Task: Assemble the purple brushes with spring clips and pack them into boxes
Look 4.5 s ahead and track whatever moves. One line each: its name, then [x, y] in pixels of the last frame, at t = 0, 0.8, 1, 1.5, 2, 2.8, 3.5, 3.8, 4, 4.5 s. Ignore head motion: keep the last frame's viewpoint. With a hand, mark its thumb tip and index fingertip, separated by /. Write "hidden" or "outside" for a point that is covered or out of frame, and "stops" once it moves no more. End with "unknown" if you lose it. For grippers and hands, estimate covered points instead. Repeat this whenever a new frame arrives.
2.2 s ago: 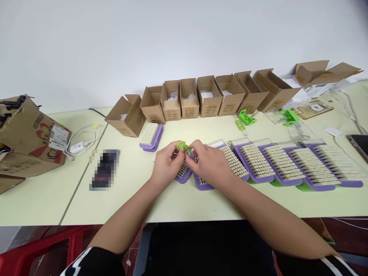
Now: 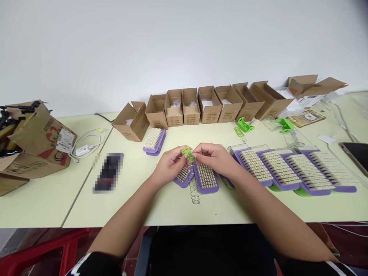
metal coil spring: [194, 186] [194, 182] [196, 172] [177, 181] [199, 188] [182, 176] [177, 155] [177, 148] [179, 145] [177, 145]
left hand: [190, 156]/[193, 158] [188, 154]/[192, 156] [189, 156]/[194, 146] [190, 157]/[193, 148] [190, 157]/[196, 155] [191, 161]/[194, 146] stops

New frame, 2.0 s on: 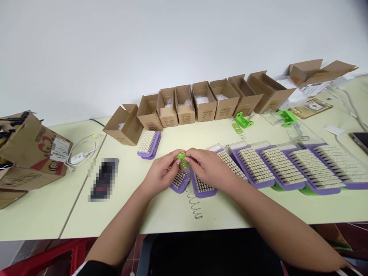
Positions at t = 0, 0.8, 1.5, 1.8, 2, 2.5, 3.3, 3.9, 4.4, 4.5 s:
metal coil spring: [193, 195] [174, 183] [169, 160] [168, 152] [170, 149] [168, 149] [186, 156] [195, 156] [189, 149] [192, 149]
left hand: [182, 162]/[188, 159] [183, 166]/[187, 149] [183, 161]/[185, 150] [184, 162]/[188, 150] [184, 162]/[188, 150] [184, 161]/[188, 150] [187, 163]/[191, 150] [185, 164]/[189, 149] [182, 160]/[185, 146] [181, 158]/[181, 143]
right hand: [188, 159]/[188, 164] [188, 158]/[186, 164] [187, 159]/[190, 166] [184, 162]/[191, 168] [184, 162]/[191, 168] [185, 159]/[191, 168] [185, 163]/[190, 165] [186, 162]/[191, 165] [186, 159]/[188, 163] [183, 163]/[181, 151]

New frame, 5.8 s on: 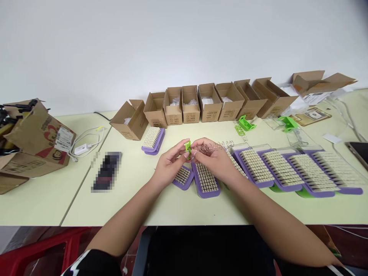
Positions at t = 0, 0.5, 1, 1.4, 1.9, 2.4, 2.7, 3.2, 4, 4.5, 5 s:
metal coil spring: [212, 147] [212, 147] [208, 152] [202, 161] [181, 179] [174, 171] [174, 172] [189, 172] [179, 176] [188, 180] [196, 175]
right hand: [192, 153]/[192, 149] [192, 153]/[191, 150] [190, 157]/[189, 154] [195, 155]/[191, 146] [191, 154]/[190, 153] [193, 154]/[189, 154] [192, 154]/[190, 154] [192, 153]/[190, 155] [192, 153]/[191, 156] [193, 155]/[192, 158] [194, 153]/[195, 159]

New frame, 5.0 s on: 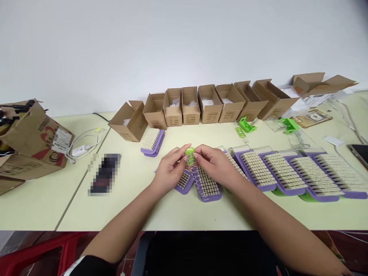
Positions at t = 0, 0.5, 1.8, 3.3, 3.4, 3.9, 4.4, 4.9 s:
metal coil spring: [196, 178] [189, 178] [198, 173] [183, 149] [176, 160] [183, 151] [188, 158] [192, 158]
left hand: [187, 158]/[193, 145] [186, 158]/[193, 147] [189, 163]/[195, 146] stops

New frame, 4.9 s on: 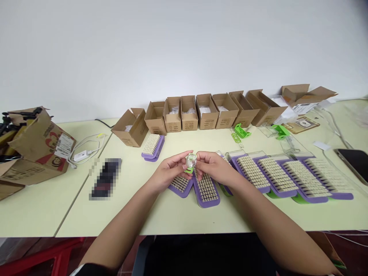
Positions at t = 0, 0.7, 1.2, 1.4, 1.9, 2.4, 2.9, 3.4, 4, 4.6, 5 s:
metal coil spring: [191, 161] [189, 168] [184, 178] [179, 183] [197, 198] [184, 189] [187, 197] [181, 194] [174, 183] [180, 192] [187, 199]
left hand: [189, 166]/[193, 151] [190, 164]/[193, 153] [191, 166]/[194, 155] [191, 167]/[194, 154] [189, 169]/[194, 153] [191, 167]/[195, 154] [190, 164]/[190, 162] [192, 166]/[190, 164] [191, 163]/[187, 164] stops

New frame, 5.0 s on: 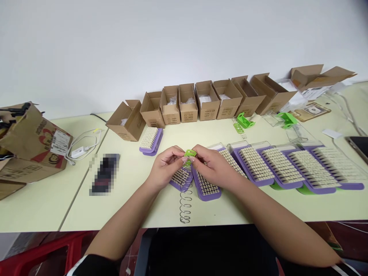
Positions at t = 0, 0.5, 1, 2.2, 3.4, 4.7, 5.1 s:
small green plastic clip: [189, 157] [186, 155] [184, 149] [187, 149] [184, 149] [189, 151] [188, 152]
metal coil spring: [186, 195] [199, 177] [207, 170] [210, 159] [208, 154] [183, 161] [196, 168]
left hand: [188, 160]/[185, 158] [185, 156]/[182, 156] [184, 154]/[181, 155] [187, 158]/[187, 153] [186, 156]/[185, 151] [189, 157]/[187, 151] [188, 158]/[190, 154]
right hand: [190, 160]/[195, 164] [193, 155]/[189, 158] [188, 159]/[184, 154] [190, 157]/[189, 152] [187, 154]/[188, 150] [190, 157]/[189, 156] [190, 156]/[193, 160]

